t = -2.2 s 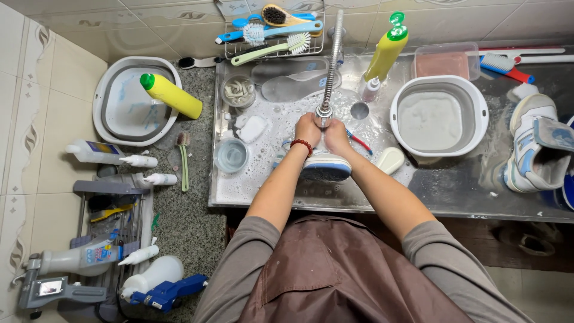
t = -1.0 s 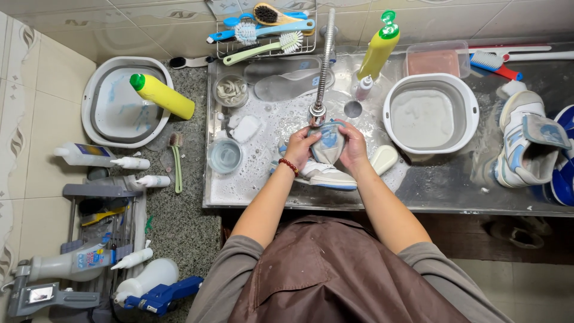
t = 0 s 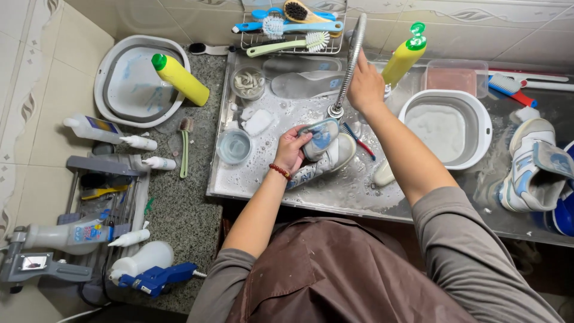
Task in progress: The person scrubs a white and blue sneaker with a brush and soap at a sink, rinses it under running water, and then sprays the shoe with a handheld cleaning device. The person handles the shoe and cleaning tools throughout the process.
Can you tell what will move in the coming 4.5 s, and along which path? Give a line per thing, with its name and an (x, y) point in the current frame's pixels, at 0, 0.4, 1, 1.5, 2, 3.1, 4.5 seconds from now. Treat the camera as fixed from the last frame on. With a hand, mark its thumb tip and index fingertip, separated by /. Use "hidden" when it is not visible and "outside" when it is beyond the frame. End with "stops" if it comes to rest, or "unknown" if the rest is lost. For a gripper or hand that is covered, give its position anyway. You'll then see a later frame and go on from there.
white and light blue sneaker: (323, 154) (321, 153) (318, 149) (302, 138) (302, 142) (262, 155) (226, 262)
left hand: (309, 134)/(310, 126) (310, 132)/(311, 122) (305, 134)/(305, 124) (306, 131)/(305, 122) (308, 129)/(308, 121) (280, 143)/(275, 123) (316, 147)/(320, 153)
right hand: (352, 77)/(352, 55) (354, 77)/(354, 57) (356, 89)/(369, 57) (347, 134)/(356, 98) (332, 173)/(371, 126) (301, 174)/(341, 144) (367, 149)/(365, 160)

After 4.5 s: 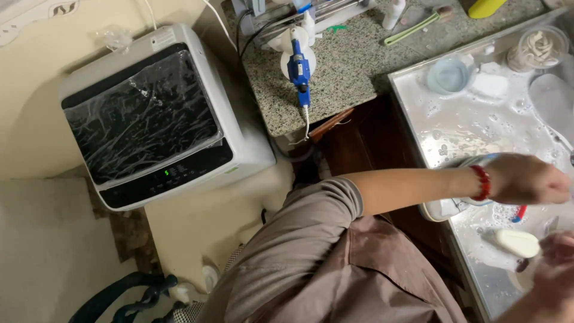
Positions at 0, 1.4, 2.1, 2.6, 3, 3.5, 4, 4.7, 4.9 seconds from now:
white and light blue sneaker: (456, 193) (456, 193) (456, 193) outside outside outside outside outside outside
blue spray gun with white bottle: (299, 65) (313, 74) (439, 316) outside (508, 312) (502, 297) (503, 301) (499, 300) (498, 298)
left hand: (564, 198)/(544, 202) (272, 126)/(272, 117) (421, 178)/(428, 172) (507, 233)/(512, 228) (517, 231)/(521, 229) stops
right hand: outside/(552, 254) (307, 101)/(319, 79) (402, 304)/(413, 304) outside (467, 314)/(483, 316) (460, 300)/(469, 301) (457, 304)/(471, 308) (457, 302)/(467, 308) (453, 301)/(465, 307)

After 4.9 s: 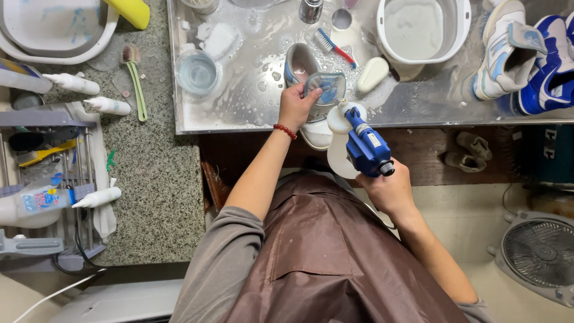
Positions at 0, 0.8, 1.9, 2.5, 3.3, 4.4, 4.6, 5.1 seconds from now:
blue spray gun with white bottle: (361, 144) (364, 158) (366, 161) (374, 156) (374, 157) (359, 157) (359, 156) (366, 155)
left hand: (320, 91)/(321, 89) (295, 77)/(305, 74) (295, 76)/(306, 72) (296, 78)/(306, 73) (297, 78)/(307, 73) (298, 73)/(316, 72) (298, 73)/(317, 72) (312, 99)/(310, 86)
right hand: (359, 177)/(367, 167) (355, 186)/(365, 173) (360, 190)/(369, 176) (364, 184)/(373, 179) (367, 186)/(376, 183) (356, 188)/(364, 177) stops

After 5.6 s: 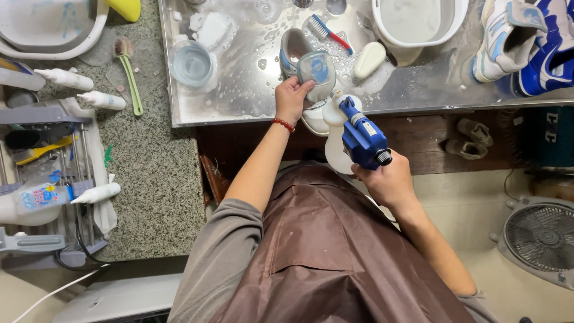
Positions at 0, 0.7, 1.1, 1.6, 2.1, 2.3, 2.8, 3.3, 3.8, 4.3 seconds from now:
blue spray gun with white bottle: (357, 136) (360, 135) (363, 137) (371, 140) (363, 138) (362, 139) (365, 137) (369, 135) (375, 148) (380, 153)
left hand: (312, 83)/(313, 77) (314, 83)/(315, 75) (315, 84)/(316, 77) (303, 71)/(312, 70) (303, 71)/(313, 74) (304, 72)/(314, 73) (307, 73)/(315, 75) (307, 74)/(317, 73) (327, 97)/(328, 81) (336, 99)/(338, 89)
right hand: (355, 167)/(363, 159) (356, 166)/(365, 157) (359, 168)/(368, 158) (365, 171)/(372, 162) (358, 171)/(364, 162) (357, 170)/(365, 162) (359, 167)/(366, 157) (362, 163)/(372, 154) (367, 177)/(376, 163) (372, 184)/(381, 168)

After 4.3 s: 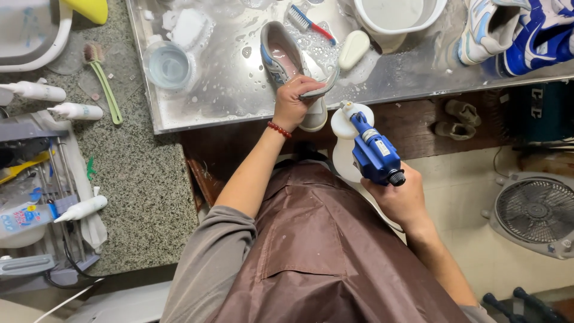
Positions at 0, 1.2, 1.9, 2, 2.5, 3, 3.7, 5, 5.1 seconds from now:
white and light blue sneaker: (292, 72) (274, 61) stops
blue spray gun with white bottle: (369, 149) (343, 146) (343, 148) (343, 148) (347, 145) (348, 146) (354, 140) (353, 145) (346, 147)
left hand: (322, 96)/(323, 85) (285, 86)/(289, 79) stops
right hand: (363, 181)/(371, 164) (347, 175)/(352, 161) (346, 177)/(350, 162) (347, 178)/(349, 163) (350, 175)/(356, 161) (350, 176)/(357, 162) (354, 170)/(363, 159) (354, 174)/(361, 164) (349, 176)/(354, 161)

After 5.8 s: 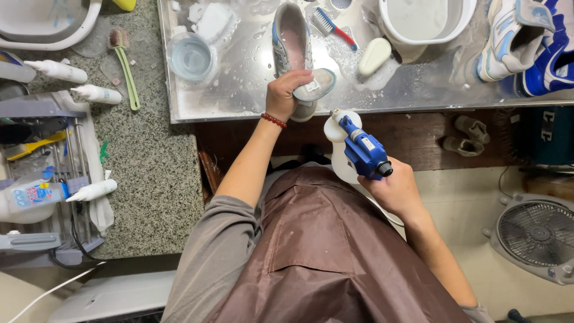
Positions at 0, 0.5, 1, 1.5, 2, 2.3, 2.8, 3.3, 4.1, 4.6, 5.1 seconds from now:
blue spray gun with white bottle: (359, 149) (358, 151) (369, 144) (371, 145) (363, 131) (353, 119) (351, 118) (353, 124) (347, 120) (351, 117) (346, 121)
left hand: (307, 87)/(311, 76) (308, 87)/(312, 76) (306, 86)/(311, 77) (303, 74)/(297, 59) (303, 67)/(301, 62) (306, 67)/(303, 66) (307, 69)/(305, 67) (306, 68)/(304, 66) (307, 70)/(305, 66) (291, 61)/(298, 61) (292, 67)/(292, 67)
right hand: (361, 178)/(365, 164) (361, 181)/(363, 163) (367, 173)/(377, 164) (365, 175)/(373, 169) (356, 163)/(364, 154) (347, 151)/(353, 141) (344, 149)/(352, 141) (347, 155)/(355, 147) (343, 152)/(351, 141) (346, 150)/(356, 142) (343, 153)/(351, 146)

